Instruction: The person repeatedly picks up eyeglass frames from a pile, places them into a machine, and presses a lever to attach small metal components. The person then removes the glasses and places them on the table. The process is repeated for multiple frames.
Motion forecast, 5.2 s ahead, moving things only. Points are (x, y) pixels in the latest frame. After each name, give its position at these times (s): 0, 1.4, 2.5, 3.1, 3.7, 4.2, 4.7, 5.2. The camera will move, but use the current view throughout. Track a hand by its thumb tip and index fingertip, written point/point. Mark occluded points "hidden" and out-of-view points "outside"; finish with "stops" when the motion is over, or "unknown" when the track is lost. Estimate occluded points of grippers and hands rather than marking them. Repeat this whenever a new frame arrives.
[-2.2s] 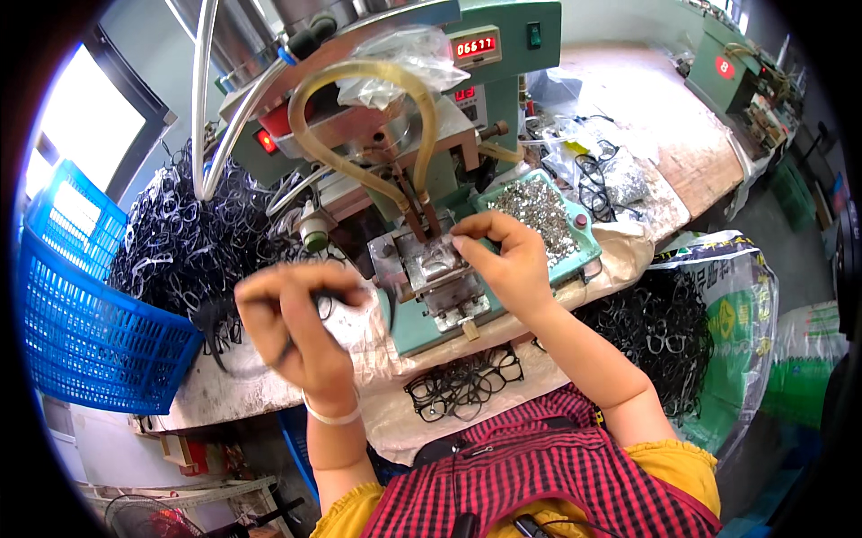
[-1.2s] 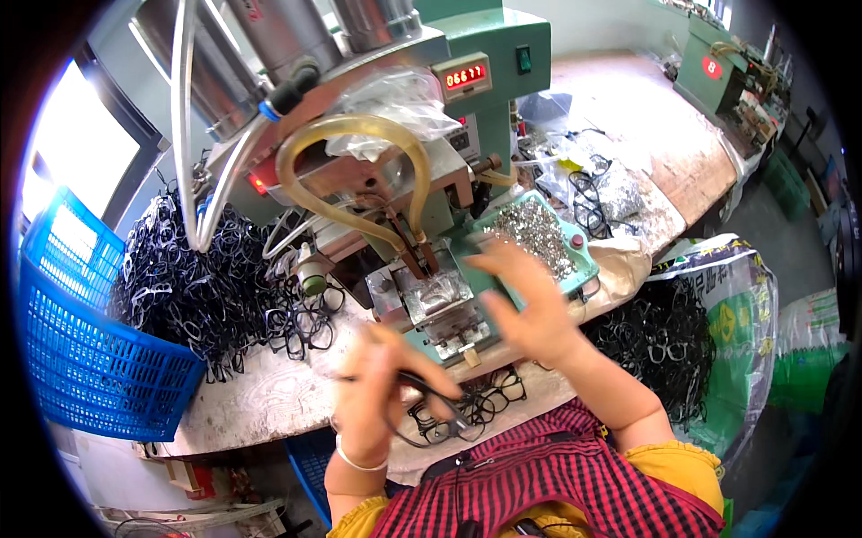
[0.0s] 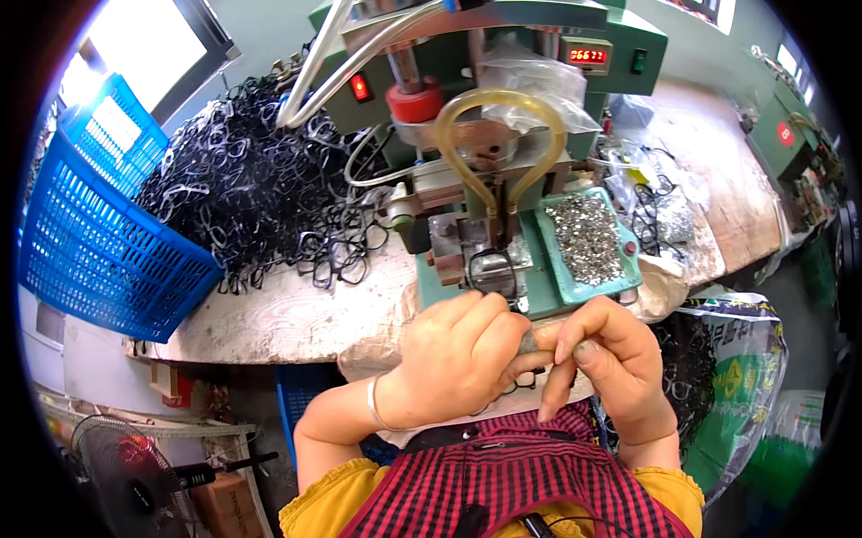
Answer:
black eyeglass frame: hidden (373, 250) (504, 315) (504, 315) (504, 315) hidden hidden hidden
black eyeglass frame: hidden hidden (320, 304) (310, 293) (342, 264) (505, 318) stops
left hand: (539, 353)/(512, 331) (384, 263)/(399, 226) (258, 307)/(257, 304) (294, 273)/(298, 275) (330, 255)/(335, 249) (503, 325)/(514, 316) (500, 334)/(511, 314) (314, 267)/(315, 251)
right hand: (574, 346)/(553, 346) (505, 254)/(518, 202) (615, 236)/(612, 231) (620, 272)/(622, 264) (508, 245)/(522, 208) (573, 244)/(577, 230) (572, 231)/(566, 219) (575, 219)/(575, 209)

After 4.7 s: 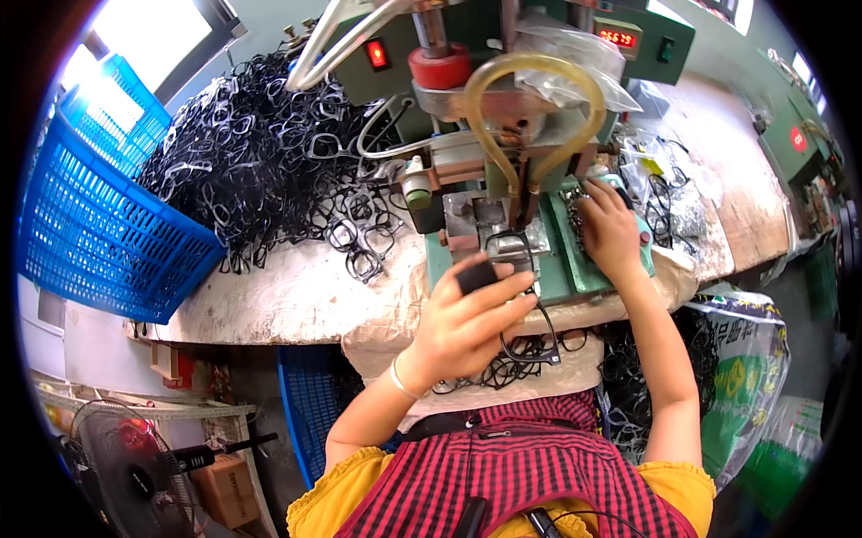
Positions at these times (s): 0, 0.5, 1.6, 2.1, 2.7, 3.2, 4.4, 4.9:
black eyeglass frame: hidden hidden (356, 221) (526, 300) (522, 298) (522, 298) (522, 298) hidden
black eyeglass frame: (353, 250) (353, 250) (353, 250) (353, 250) (353, 250) (355, 265) (360, 253) (519, 300)
left hand: (515, 320)/(529, 300) (321, 244)/(322, 228) (340, 224)/(355, 199) (520, 314)/(529, 304) (435, 336)/(433, 317) (344, 257)/(347, 238) (406, 247)/(409, 230) (521, 307)/(530, 294)
right hand: (588, 217)/(584, 204) (593, 205)/(593, 195) (521, 226)/(535, 190) (596, 235)/(603, 218) (614, 229)/(610, 220) (597, 205)/(596, 198) (531, 237)/(536, 194) (600, 238)/(603, 230)

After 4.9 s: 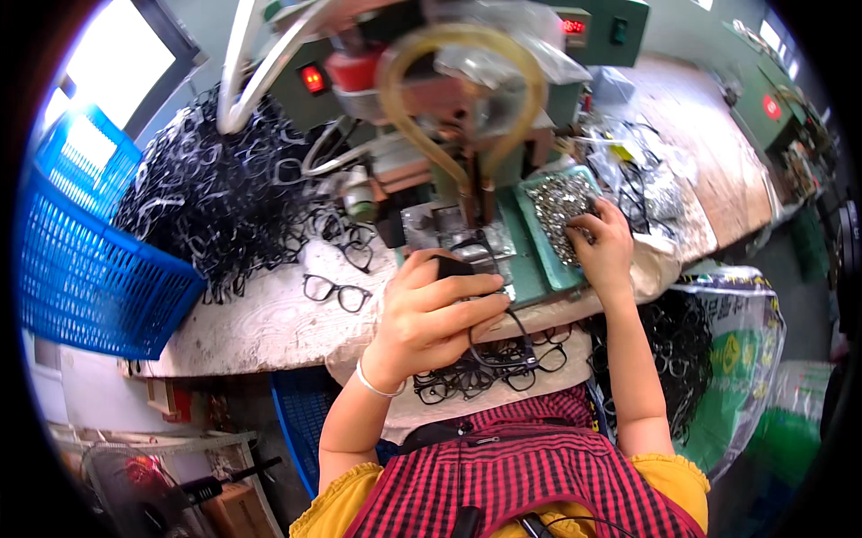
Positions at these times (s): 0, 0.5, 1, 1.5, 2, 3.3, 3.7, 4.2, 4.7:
black eyeglass frame: (337, 292) (337, 292) (317, 286) (349, 263) (332, 265) (493, 304) (493, 304) (493, 304) hidden
clear gray eyeglass frame: hidden hidden hidden hidden hidden hidden (309, 254) (295, 254) (495, 309)
left hand: (493, 314)/(500, 300) (292, 303)/(270, 280) (324, 303)/(321, 296) (346, 267)/(350, 258) (345, 259)/(358, 238) (350, 205)/(331, 196) (322, 262)/(309, 262) (289, 263)/(294, 262) (499, 321)/(509, 306)
right hand: (574, 231)/(576, 223) (615, 217)/(613, 210) (614, 247)/(617, 239) (497, 227)/(502, 208) (495, 246)/(499, 206) (570, 194)/(569, 188) (593, 248)/(594, 235) (493, 229)/(509, 190) (545, 228)/(549, 199)

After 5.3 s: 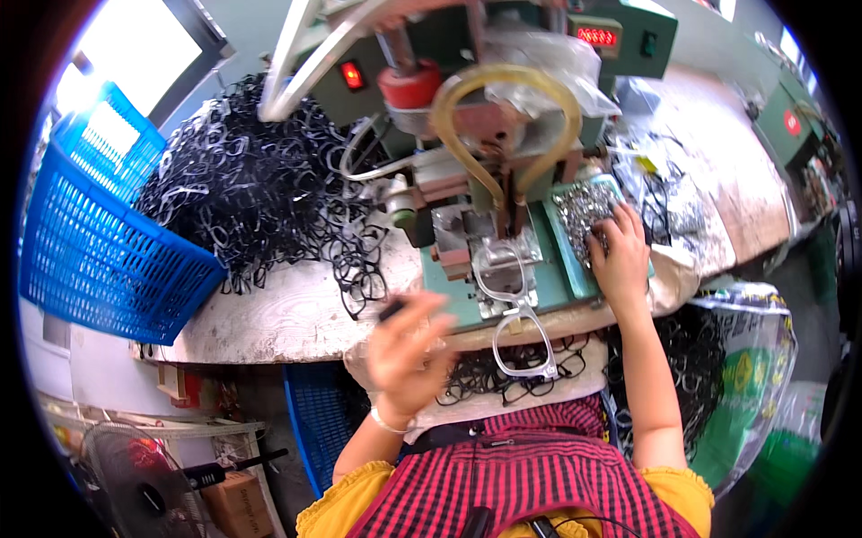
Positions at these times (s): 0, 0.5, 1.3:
black eyeglass frame: (353, 291) (367, 269) (364, 285)
left hand: (454, 333)/(447, 312) (368, 253)/(349, 251) (362, 271)/(356, 267)
right hand: (597, 237)/(602, 233) (609, 224)/(613, 222) (528, 232)/(540, 200)

